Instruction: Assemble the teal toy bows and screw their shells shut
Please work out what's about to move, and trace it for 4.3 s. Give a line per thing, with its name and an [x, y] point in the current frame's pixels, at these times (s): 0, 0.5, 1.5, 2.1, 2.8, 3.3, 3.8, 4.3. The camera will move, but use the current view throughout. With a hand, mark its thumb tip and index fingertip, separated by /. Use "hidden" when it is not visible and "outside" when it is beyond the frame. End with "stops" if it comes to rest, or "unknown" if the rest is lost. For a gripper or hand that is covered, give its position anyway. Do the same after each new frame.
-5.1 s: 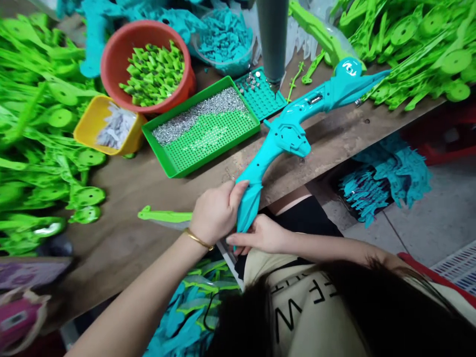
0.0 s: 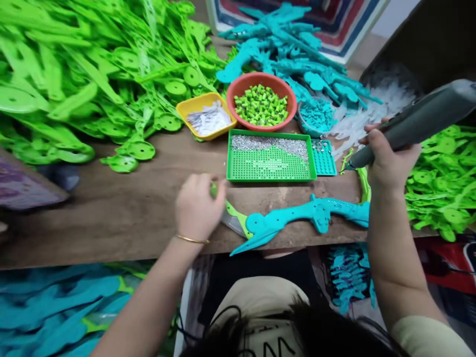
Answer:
teal toy bow with green limbs: [320, 212] [308, 208] [298, 203] [293, 202] [300, 196] [302, 199] [300, 199] [285, 194]
gray electric screwdriver: [413, 123] [285, 104] [299, 100] [231, 130] [295, 117] [293, 141] [285, 137] [299, 117]
left hand: [232, 181]/[223, 180] [214, 177]/[211, 172] [217, 177]/[216, 177] [218, 179]/[215, 176] [220, 190]/[217, 181] [235, 195]/[219, 182] [230, 194]/[219, 183] [232, 200]/[220, 186]
right hand: [372, 128]/[380, 115] [245, 107]/[246, 102] [226, 108]/[229, 108] [160, 144]/[179, 148] [244, 121]/[248, 114] [210, 154]/[221, 138] [212, 151]/[228, 128] [254, 118]/[256, 116]

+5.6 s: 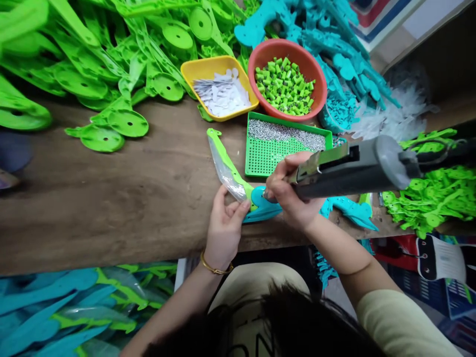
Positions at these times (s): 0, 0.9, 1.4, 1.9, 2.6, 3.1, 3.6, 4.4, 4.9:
teal toy bow with green limbs: [321, 205] [306, 199] [317, 210] [315, 205] [307, 199] [313, 209] [314, 203] [317, 201] [315, 208]
gray electric screwdriver: [346, 170] [339, 122] [344, 140] [353, 171] [341, 121] [336, 167] [329, 239] [351, 129] [389, 195]
left hand: [255, 201]/[237, 181] [253, 201]/[234, 181] [252, 200]/[235, 180] [253, 201]/[236, 182] [243, 219]/[239, 212] [244, 222]/[228, 215] [242, 224]/[227, 215] [277, 223]/[275, 206] [280, 212]/[269, 192]
right hand: [266, 185]/[270, 162] [299, 117]/[296, 111] unknown

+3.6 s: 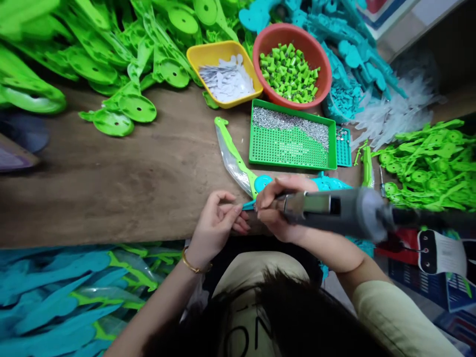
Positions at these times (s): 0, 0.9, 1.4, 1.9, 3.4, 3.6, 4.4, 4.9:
teal toy bow with green limbs: [316, 188] [319, 187] [317, 194] [315, 193] [301, 191] [299, 186] [299, 186] [299, 191]
gray electric screwdriver: [331, 211] [355, 112] [390, 170] [404, 147] hidden [373, 117] [420, 132] [377, 163]
left hand: [247, 207]/[232, 200] [280, 208]/[278, 192] [283, 198]/[272, 179] [282, 193]/[272, 179] [278, 190]/[271, 180] [292, 201]/[281, 171] [301, 207]/[288, 171] [301, 204]/[291, 172]
right hand: [257, 216]/[272, 170] [316, 104]/[305, 118] [311, 174]/[333, 143] [337, 147]/[356, 121] unknown

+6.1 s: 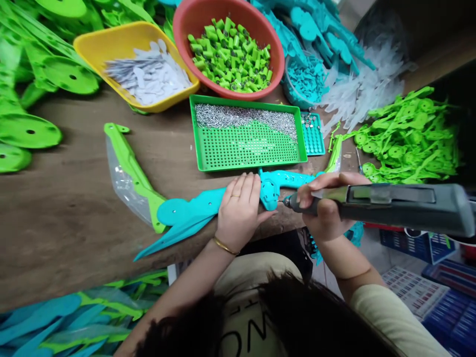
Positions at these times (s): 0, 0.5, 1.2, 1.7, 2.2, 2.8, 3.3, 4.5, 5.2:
teal toy bow with green limbs: [269, 190] [265, 192] [241, 196] stops
gray electric screwdriver: [387, 205] [359, 191] [327, 127] [364, 165] [349, 145] [337, 129] [330, 132] [377, 149] [392, 136]
left hand: [276, 209]/[260, 176] [268, 210]/[251, 179] [259, 197]/[246, 182] [259, 196]/[249, 180] stops
right hand: [324, 206]/[347, 179] [299, 194]/[316, 162] [283, 125]/[286, 124] [306, 175]/[317, 145] unknown

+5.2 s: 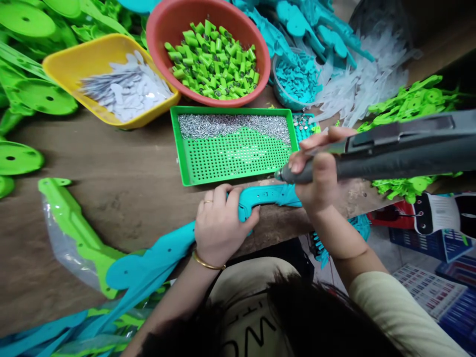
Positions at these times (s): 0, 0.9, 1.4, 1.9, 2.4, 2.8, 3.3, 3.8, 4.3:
gray electric screwdriver: [387, 152] [386, 135] [369, 132] [357, 130] [347, 128] [336, 133] [344, 144] [356, 160] [311, 109]
left hand: [254, 206]/[243, 189] [254, 205]/[242, 188] [254, 205]/[242, 188] [259, 204]/[250, 189] [265, 191]/[262, 193] [250, 184]/[248, 171] [260, 199]/[240, 190] stops
right hand: [311, 158]/[322, 133] [309, 149]/[319, 125] unknown

